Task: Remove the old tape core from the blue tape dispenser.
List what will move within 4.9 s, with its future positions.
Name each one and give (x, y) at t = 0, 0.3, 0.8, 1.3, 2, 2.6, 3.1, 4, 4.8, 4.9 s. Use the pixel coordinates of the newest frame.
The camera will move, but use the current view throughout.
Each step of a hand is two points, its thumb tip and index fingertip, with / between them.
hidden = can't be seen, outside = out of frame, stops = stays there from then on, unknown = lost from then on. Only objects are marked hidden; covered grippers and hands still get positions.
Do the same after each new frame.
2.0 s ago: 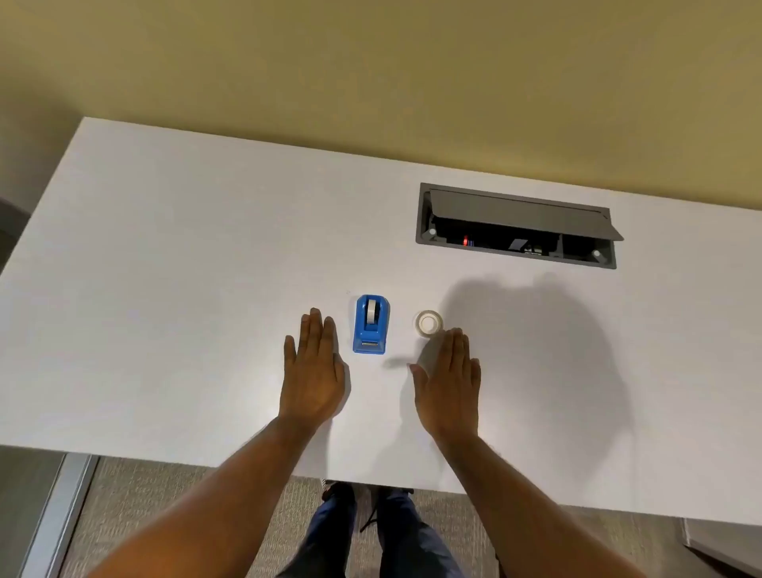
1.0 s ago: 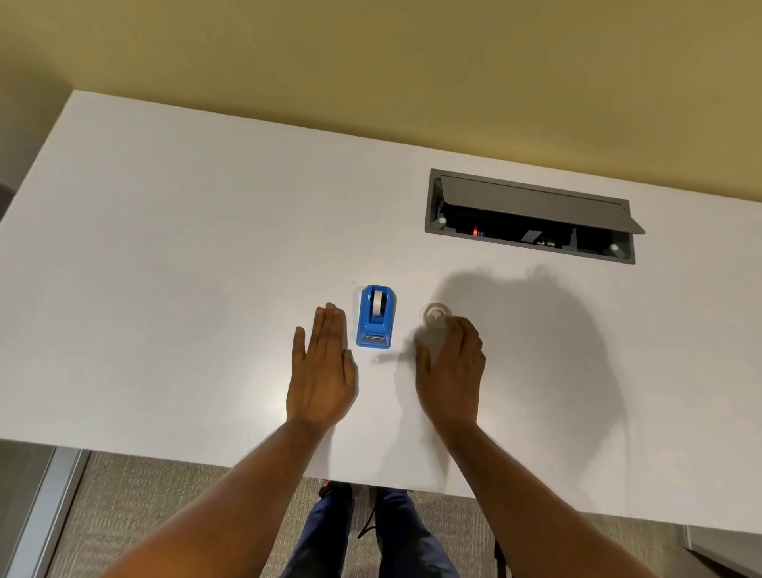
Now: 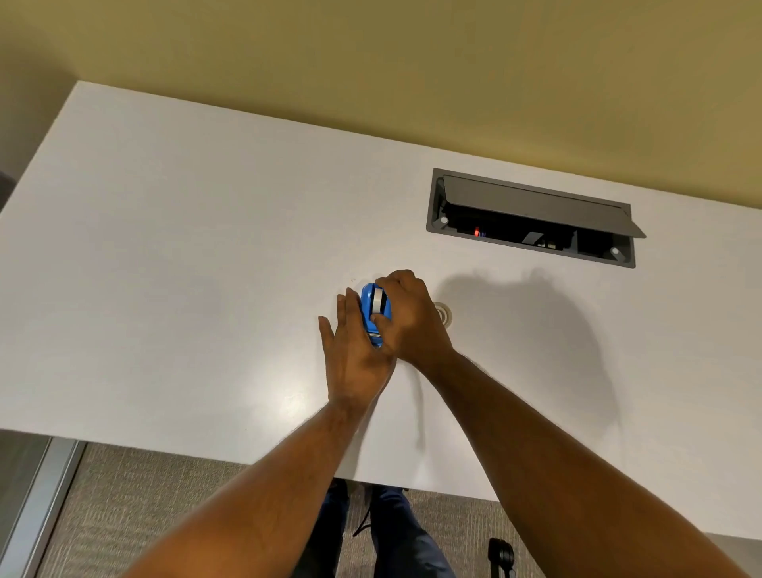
old white tape core: (377, 300) (377, 300) (381, 299) (377, 303) (379, 297) (384, 292) (383, 294) (362, 289) (305, 294) (305, 293)
black tape spindle: hidden hidden hidden hidden (387, 299) (394, 294) (393, 295) (386, 299) (407, 309) (407, 311)
left hand: (397, 332)/(355, 292) (393, 335)/(351, 295) (402, 333)/(358, 301) (399, 333)/(355, 297) (395, 331)/(353, 299) (392, 328)/(355, 296) (386, 323)/(360, 286) (367, 290)/(352, 264) (309, 306)/(301, 281) (307, 307)/(301, 285)
right hand: (372, 311)/(380, 289) (371, 311)/(381, 291) (370, 320)/(383, 289) (370, 309)/(384, 295) (377, 307)/(381, 288) (383, 302)/(383, 276) (384, 301)/(381, 280) (379, 301)/(381, 283) (398, 316)/(398, 301) (400, 319)/(399, 303)

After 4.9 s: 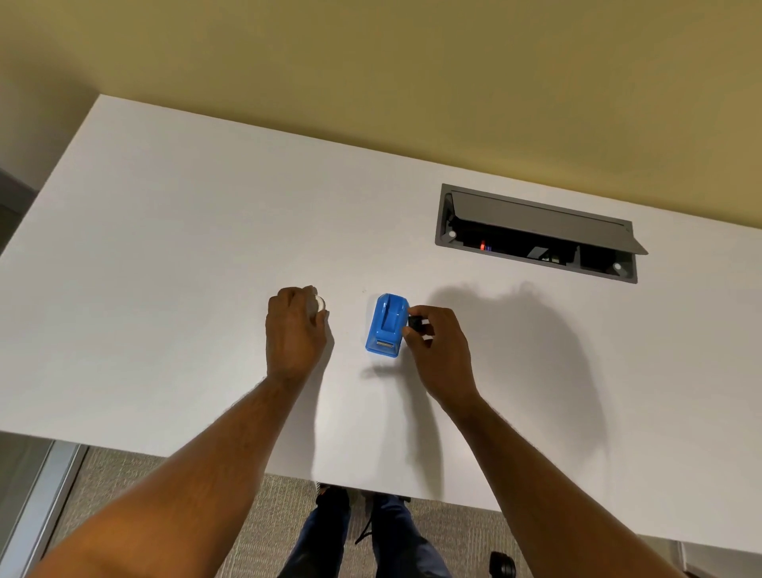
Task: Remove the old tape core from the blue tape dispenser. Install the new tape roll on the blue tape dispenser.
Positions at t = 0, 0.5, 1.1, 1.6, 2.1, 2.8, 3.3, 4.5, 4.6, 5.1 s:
new clear tape roll: (450, 328) (450, 328) (450, 328) (450, 328) (453, 328) (458, 331) (455, 331) (430, 295) stops
black tape spindle: (418, 323) (422, 332) (415, 332) (401, 322) (380, 320) (381, 319) (385, 316) (415, 296) (416, 296) (420, 300)
left hand: (319, 317)/(314, 295) (324, 318)/(313, 289) (408, 330)/(405, 313) (407, 326)/(406, 317) (395, 317)/(397, 314) (396, 316)/(396, 312) (399, 311)/(400, 307) (401, 299)/(402, 288) (403, 300)/(404, 289) (404, 300)/(410, 289)
right hand: (412, 331)/(411, 315) (416, 337)/(412, 320) (410, 339)/(423, 312) (437, 348)/(442, 323) (469, 349)/(456, 326) (454, 347)/(453, 342) (449, 351)/(447, 341) (422, 316)/(422, 305) (422, 314)/(423, 304) (419, 318)/(424, 279)

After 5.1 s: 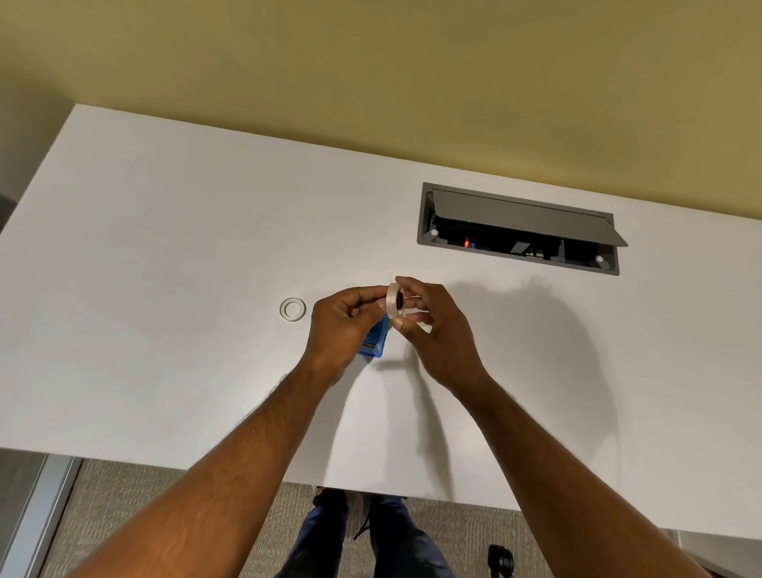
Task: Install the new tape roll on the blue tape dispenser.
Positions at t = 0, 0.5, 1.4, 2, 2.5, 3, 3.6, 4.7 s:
new clear tape roll: (394, 300) (390, 308) (374, 313) stops
black tape spindle: (399, 300) (396, 308) (382, 313) (385, 308) stops
left hand: (383, 301)/(389, 290) (380, 310)/(382, 299) (361, 317)/(368, 307) (341, 308)/(348, 299) (357, 310)/(362, 306) (359, 305)/(365, 307) (357, 307)/(364, 305) (362, 308)/(365, 297)
right hand: (398, 318)/(402, 279) (397, 326)/(395, 289) (390, 317)/(383, 313) (395, 308)/(382, 291) (391, 305)/(377, 299) (385, 308)/(379, 301) (387, 313)/(379, 294) (378, 305)/(379, 310)

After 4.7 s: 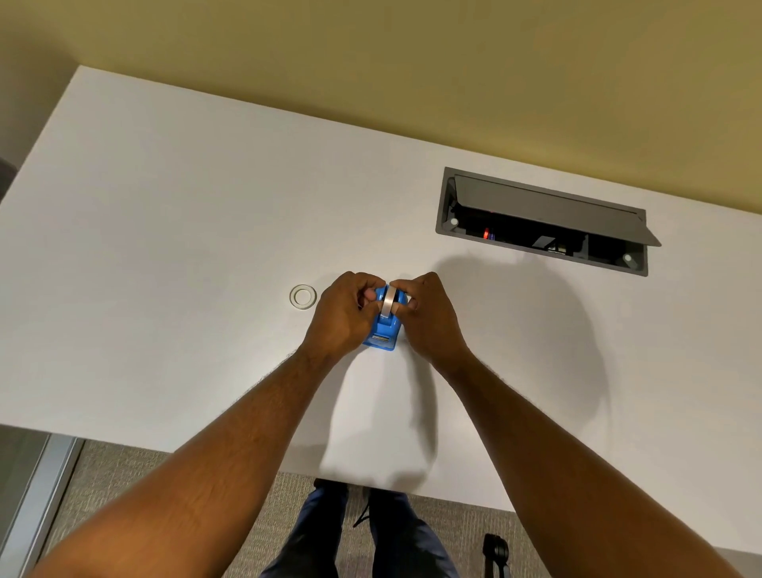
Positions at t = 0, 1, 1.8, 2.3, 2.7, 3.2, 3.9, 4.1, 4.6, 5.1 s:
left hand: (375, 300)/(379, 288) (379, 301)/(383, 288) (372, 304)/(383, 286) (370, 309)/(382, 286) (365, 306)/(379, 284) (366, 313)/(377, 286) (371, 311)/(373, 287) (363, 307)/(370, 296) (383, 325)/(387, 333) (380, 321)/(380, 333)
right hand: (392, 298)/(393, 302) (396, 304)/(397, 294) (395, 305)/(396, 293) (404, 311)/(396, 293) (406, 316)/(398, 288) (406, 321)/(401, 285) (397, 329)/(397, 286) (398, 330)/(400, 281) stops

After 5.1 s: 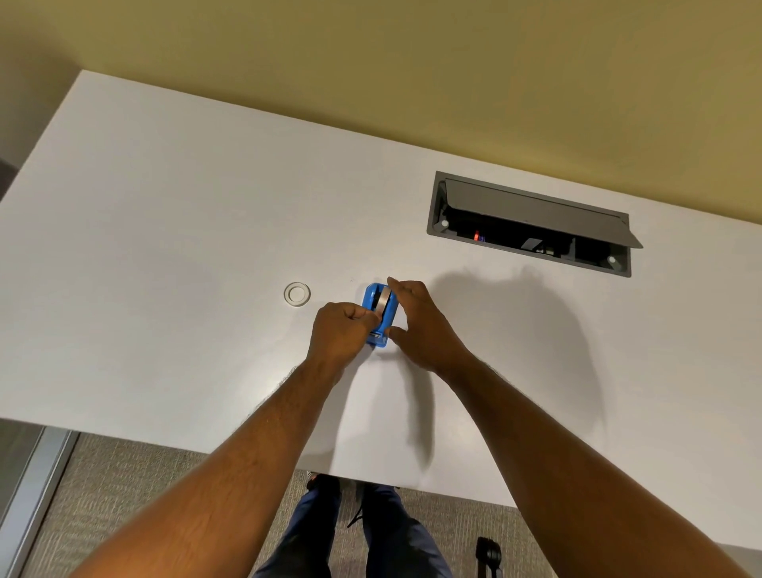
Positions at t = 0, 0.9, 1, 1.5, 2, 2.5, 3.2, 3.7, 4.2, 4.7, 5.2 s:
left hand: (372, 317)/(371, 329) (373, 323)/(372, 333) (374, 326)/(370, 337) (371, 332)/(367, 346) (369, 342)/(369, 353) (368, 340)/(367, 353) (368, 336)/(368, 350) (368, 334)/(352, 354) (362, 340)/(350, 349) (342, 345)/(345, 323) (310, 316)/(309, 286)
right hand: (391, 329)/(394, 279) (392, 321)/(392, 285) (390, 320)/(391, 285) (390, 320)/(392, 284) (391, 320)/(392, 285) (390, 320)/(392, 285) (391, 320)/(393, 285) (391, 320)/(392, 284) (390, 320)/(392, 284) (398, 326)/(407, 285) (394, 346)/(404, 304)

